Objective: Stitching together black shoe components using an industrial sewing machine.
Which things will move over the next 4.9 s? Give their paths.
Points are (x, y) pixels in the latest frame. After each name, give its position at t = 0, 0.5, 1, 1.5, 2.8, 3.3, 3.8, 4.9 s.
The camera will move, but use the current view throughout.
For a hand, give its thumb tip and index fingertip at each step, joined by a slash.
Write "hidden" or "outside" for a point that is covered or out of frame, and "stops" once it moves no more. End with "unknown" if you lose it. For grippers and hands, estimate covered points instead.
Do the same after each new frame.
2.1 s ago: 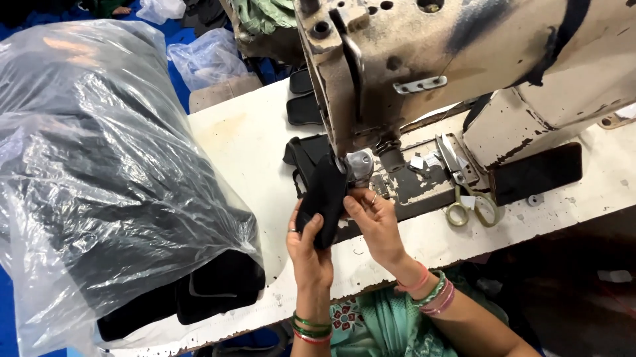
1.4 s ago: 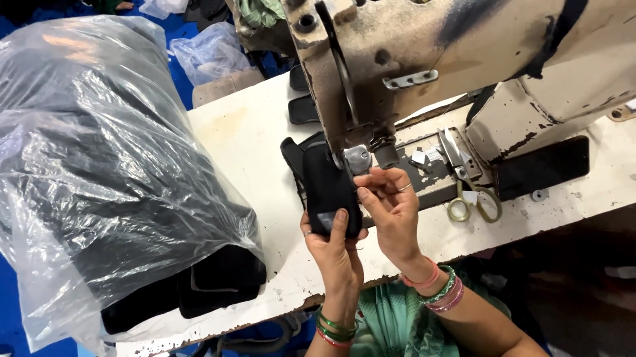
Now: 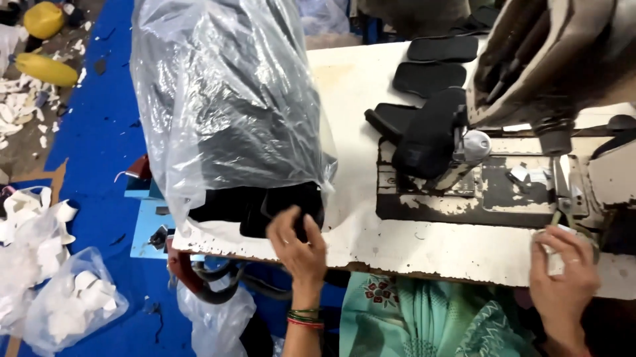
black fabric shoe tongue: (295, 203) (309, 229) (486, 241) (448, 259) (440, 265) (440, 258) (435, 189) (431, 163)
black fabric shoe tongue: hidden hidden (291, 250) (326, 238) (420, 240) stops
left hand: (313, 218)/(300, 210) (309, 236)/(295, 226) (362, 254)/(355, 245) (326, 233)/(298, 224) (423, 252)/(422, 233) (421, 233)/(417, 221) (431, 164)/(424, 156) (284, 238)/(241, 234)
right hand: (541, 245)/(544, 241) (454, 257)/(452, 245) (504, 252)/(508, 224) (466, 267)/(470, 230) (475, 289)/(490, 286) (480, 285)/(506, 281) (472, 216)/(476, 211) (462, 196)/(464, 194)

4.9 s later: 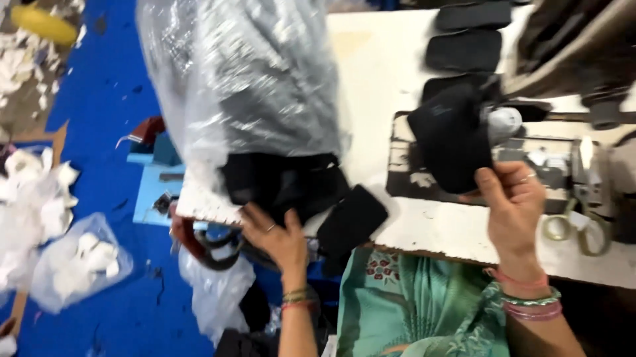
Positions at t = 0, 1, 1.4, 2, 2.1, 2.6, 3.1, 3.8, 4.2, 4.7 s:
black fabric shoe tongue: (452, 137) (448, 139) (450, 139) (450, 142) (451, 141) (459, 136) (463, 135) (473, 115) (462, 103) (445, 129)
stack of black shoe pieces: (303, 190) (316, 192) (358, 191) (369, 195) (370, 194) (384, 193) stops
left hand: (289, 211)/(245, 205) (330, 227)/(297, 214) (372, 232)/(359, 209) (378, 235)/(366, 210) (380, 233)/(371, 210) (465, 174)/(458, 137) (455, 170)/(445, 129) (467, 161)/(458, 108) (465, 145)/(453, 93) (453, 157)/(444, 131)
right hand: (484, 173)/(486, 172) (484, 174)/(488, 170) (485, 173)/(489, 168) (483, 174)/(485, 171) (483, 175)/(485, 172) (475, 179)/(478, 178) outside (534, 222)/(543, 210) (496, 235)/(498, 225) (473, 172)/(468, 162)

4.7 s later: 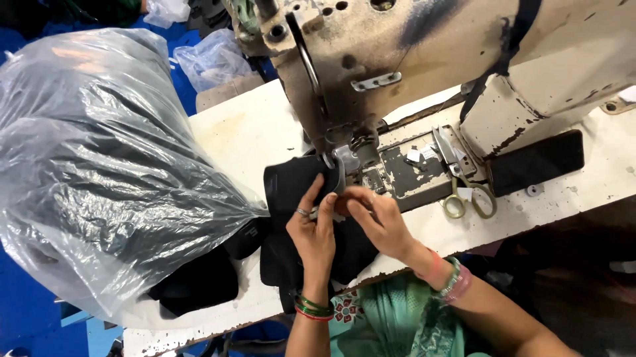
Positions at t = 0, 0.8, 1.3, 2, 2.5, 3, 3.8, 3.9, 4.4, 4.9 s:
black fabric shoe tongue: (300, 186) (299, 179) (313, 193) (319, 186) (299, 168) stops
black fabric shoe tongue: (354, 253) (354, 253) (354, 253) (354, 253) (354, 253) (362, 234) (375, 248) (373, 247) (372, 245) (340, 198)
left hand: (332, 197)/(318, 178) (293, 190)/(257, 180) (309, 214)/(304, 205) (331, 205)/(312, 201) (311, 187)/(282, 177) (353, 229)/(341, 216) (352, 240)/(349, 225) (345, 235)/(338, 222) (354, 225)/(346, 215) (320, 169)/(315, 166)
right hand: (352, 204)/(346, 196) (340, 178)/(341, 190) (337, 200)/(333, 190) (352, 187)/(361, 171) (543, 125)/(547, 134) (586, 105)/(595, 96) (413, 264)/(420, 245) (419, 264)/(423, 253) (414, 270)/(422, 261) (372, 207)/(383, 202)

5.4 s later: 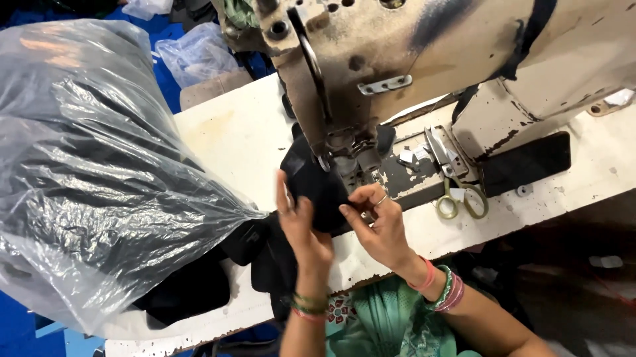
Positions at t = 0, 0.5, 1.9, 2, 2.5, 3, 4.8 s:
black fabric shoe tongue: (314, 186) (307, 173) (292, 192) (286, 191) (290, 186) (294, 191) (298, 174)
left hand: (303, 196)/(280, 173) (328, 199)/(311, 165) (323, 203)/(311, 181) (322, 204)/(311, 182) (283, 198)/(256, 181) (289, 208)/(266, 188) (290, 228)/(274, 211)
right hand: (344, 205)/(354, 201) (601, 97)/(611, 80) (338, 198)/(329, 196) (336, 194)/(330, 198) (334, 184)/(335, 194) (327, 197)/(321, 197) unknown

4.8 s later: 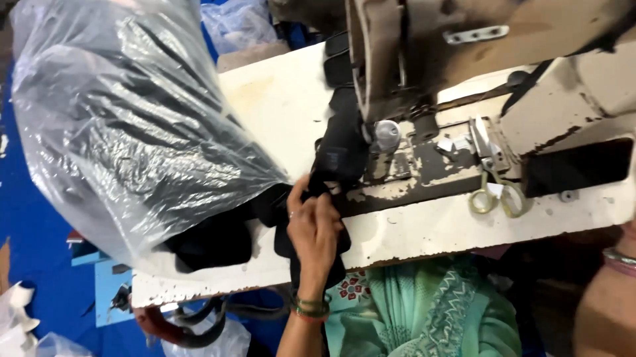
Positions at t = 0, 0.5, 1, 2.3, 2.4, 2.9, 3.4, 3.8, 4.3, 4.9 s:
black fabric shoe tongue: hidden (330, 213) (437, 191) (410, 261) (389, 246) (387, 232) (359, 162) (359, 166) (351, 151) (350, 143)
stack of black shoe pieces: (310, 238) (324, 241) (373, 232) stops
left hand: (321, 199)/(305, 181) (332, 250)/(322, 234) (329, 242)/(321, 231) (399, 265)/(379, 218) (387, 255)/(363, 215) (372, 210)/(362, 200) (344, 137)/(338, 129) (348, 155)/(318, 132) (365, 171)/(354, 144) (367, 168)/(354, 134)

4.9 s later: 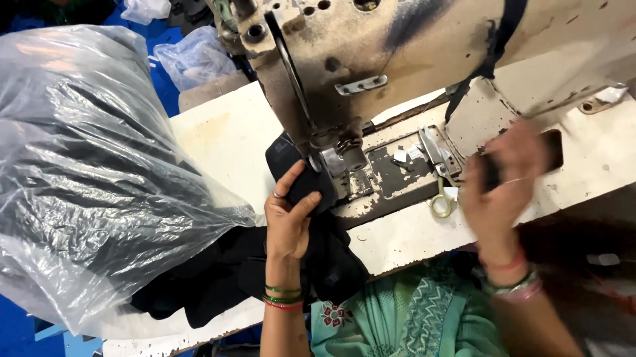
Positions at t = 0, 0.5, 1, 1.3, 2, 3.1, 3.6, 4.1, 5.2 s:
black fabric shoe tongue: (300, 174) (292, 163) (284, 177) (294, 186) (292, 184) (306, 185) (286, 165) (305, 148) (305, 148)
stack of black shoe pieces: (336, 263) (336, 263) (336, 263) (336, 263) (336, 263) (336, 263) (336, 263) (336, 263) (349, 225)
black fabric shoe tongue: (211, 296) (211, 296) (211, 296) (211, 296) (211, 296) (211, 296) (211, 296) (211, 296) (283, 271)
left hand: (319, 196)/(303, 164) (310, 179)/(293, 151) (316, 192)/(306, 172) (320, 195)/(313, 176) (281, 195)/(252, 183) (317, 204)/(287, 194) (297, 183)/(263, 164) (273, 236)/(260, 225) (302, 287)/(271, 272)
right hand: (470, 158)/(488, 143) (390, 225)/(388, 214) (336, 200)/(330, 193) (335, 194)/(329, 194) (329, 179)/(329, 186) (347, 186)/(352, 173) (568, 107)/(569, 91) (490, 155)/(490, 141) (371, 276)/(368, 263)

